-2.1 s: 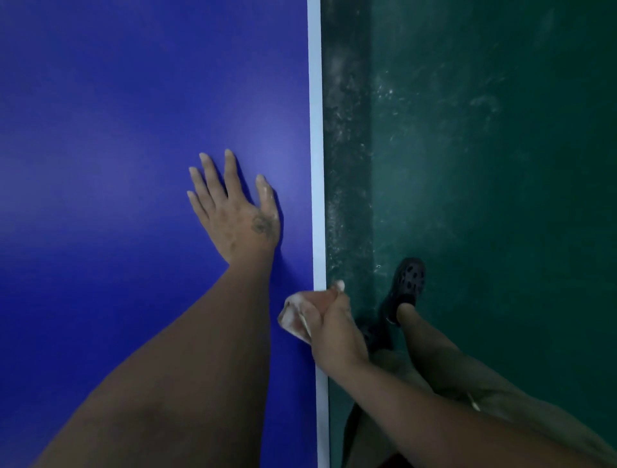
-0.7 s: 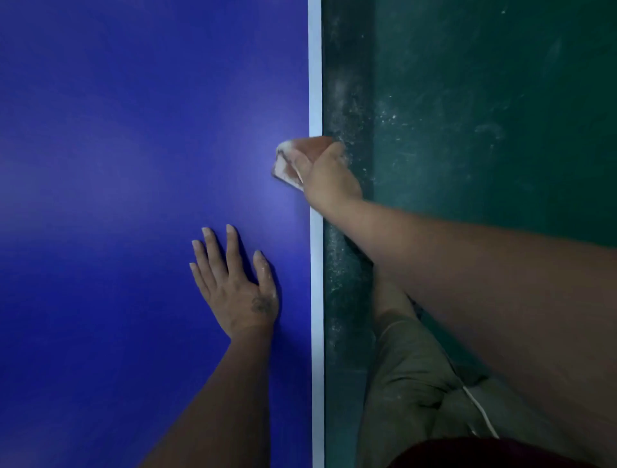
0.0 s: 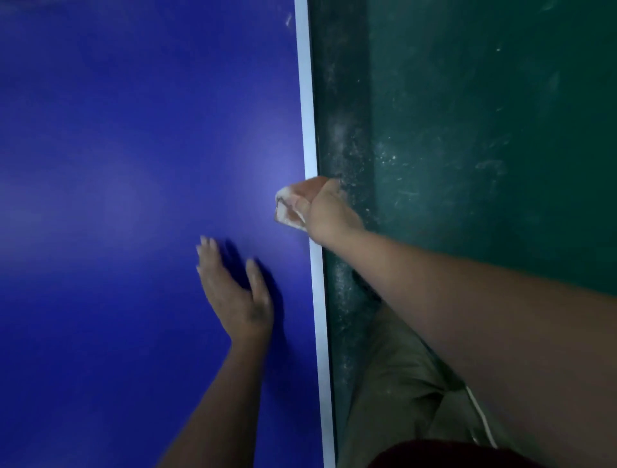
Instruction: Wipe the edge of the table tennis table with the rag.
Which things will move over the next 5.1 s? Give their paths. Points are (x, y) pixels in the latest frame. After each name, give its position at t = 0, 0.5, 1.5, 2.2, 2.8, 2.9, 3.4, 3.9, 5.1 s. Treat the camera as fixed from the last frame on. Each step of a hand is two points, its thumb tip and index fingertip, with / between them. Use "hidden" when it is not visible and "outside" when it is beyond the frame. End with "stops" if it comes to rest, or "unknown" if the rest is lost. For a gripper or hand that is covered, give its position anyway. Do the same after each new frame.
orange and white rag: (303, 199) (302, 178) (296, 67) (295, 32) (293, 21) (301, 11) outside outside outside
left hand: (248, 260)/(211, 242) (236, 88)/(206, 68) (236, 90)/(205, 70) (234, 83)/(204, 77) (239, 66)/(208, 75) (239, 65)/(208, 75) (303, 61)/(276, 51) outside outside
right hand: (288, 190)/(335, 181) (292, 162)/(331, 165) (283, 49)/(321, 71) (278, 11)/(324, 25) (275, 12)/(317, 8) (290, 8)/outside outside outside outside

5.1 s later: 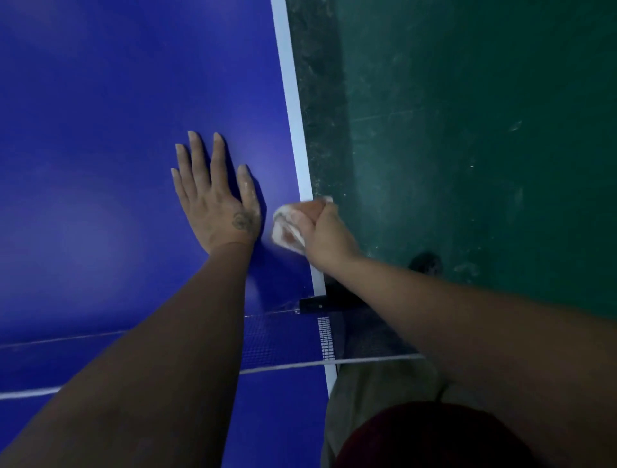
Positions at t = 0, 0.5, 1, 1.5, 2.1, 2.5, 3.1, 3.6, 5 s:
orange and white rag: (299, 221) (295, 195) (277, 96) (266, 48) (266, 35) outside outside outside outside
left hand: (234, 165)/(208, 138) (228, 153)/(190, 130) (225, 150)/(191, 129) (226, 148)/(191, 127) (219, 147)/(192, 134) outside outside outside outside
right hand: (294, 207)/(323, 199) (288, 180)/(317, 180) (273, 79)/(310, 86) (254, 23)/(297, 47) (250, 4)/(294, 23) outside outside outside outside

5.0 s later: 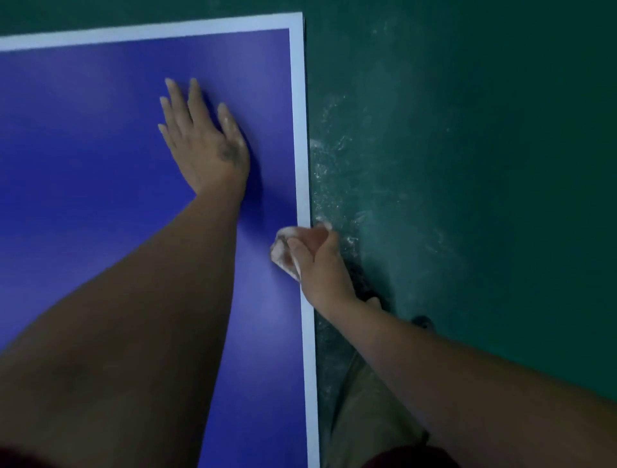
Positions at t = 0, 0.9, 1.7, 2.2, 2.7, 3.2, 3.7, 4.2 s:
orange and white rag: (299, 246) (295, 137) outside (222, 46) (218, 45) (201, 50) (131, 47) (42, 58)
left hand: (214, 107)/(184, 85) (212, 105)/(171, 85) (170, 85)/(129, 101) (172, 90)/(134, 100) (175, 98)/(136, 104) (174, 100)/(136, 105) (155, 108)/(134, 114) outside
right hand: (290, 237)/(319, 224) (286, 123)/(318, 122) (267, 2)/outside (202, 38)/(229, 40) (196, 35)/(219, 34) (178, 46)/(200, 44) (108, 46)/(137, 38) (10, 56)/(51, 51)

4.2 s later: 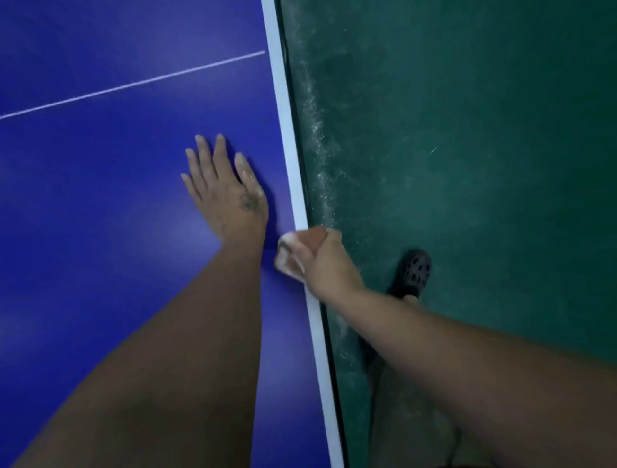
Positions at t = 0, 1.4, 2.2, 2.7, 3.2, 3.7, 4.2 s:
orange and white rag: (302, 248) (274, 77) (264, 13) outside outside outside outside
left hand: (233, 157)/(213, 141) (235, 167)/(214, 143) outside outside outside outside outside
right hand: (290, 236)/(320, 234) (260, 60)/(305, 59) outside/(286, 5) outside outside outside outside

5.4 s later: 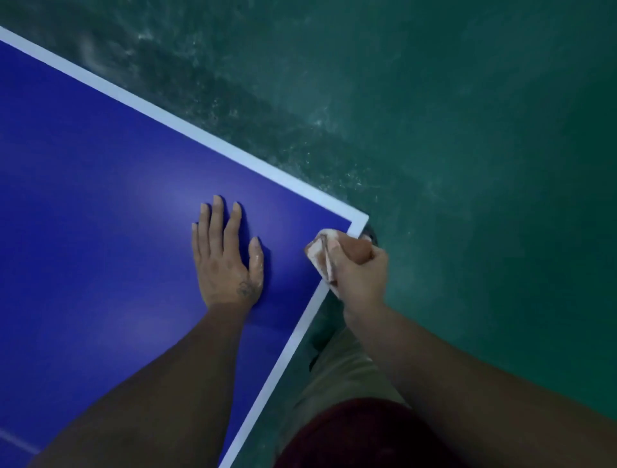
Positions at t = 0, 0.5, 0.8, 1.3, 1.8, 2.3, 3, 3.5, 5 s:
orange and white rag: (337, 253) (342, 216) (298, 200) (209, 156) (217, 160) (145, 120) (72, 86) (102, 105) outside
left hand: (247, 235)/(226, 204) (220, 221)/(185, 203) (171, 196)/(134, 204) (170, 197)/(133, 204) (171, 197)/(133, 204) (171, 203)/(139, 208) (176, 206)/(144, 210) (94, 177)/(71, 192) outside
right hand: (331, 242)/(351, 249) (330, 220)/(343, 192) (280, 199)/(304, 175) (191, 152)/(224, 136) (193, 156)/(228, 136) (115, 117)/(158, 97) (35, 82)/(79, 66) (74, 98)/(107, 88) outside

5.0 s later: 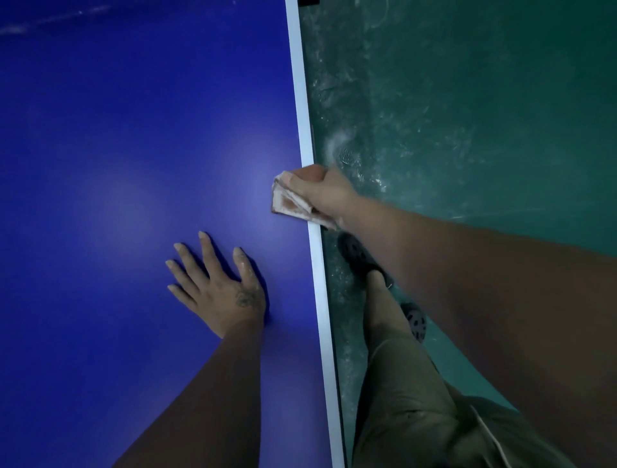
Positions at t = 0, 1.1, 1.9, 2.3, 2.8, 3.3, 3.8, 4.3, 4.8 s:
orange and white rag: (301, 191) (289, 117) (301, 29) (200, 23) (242, 7) outside (310, 16) (168, 15) (328, 4)
left hand: (232, 253)/(196, 239) (227, 242)/(197, 228) (193, 101)/(164, 94) (193, 105)/(164, 96) (193, 102)/(163, 94) stops
right hand: (276, 174)/(310, 176) (268, 99)/(309, 105) (305, 34)/(301, 3) (203, 36)/outside (240, 21)/outside outside (304, 27)/(316, 14) (159, 29)/outside (312, 10)/outside

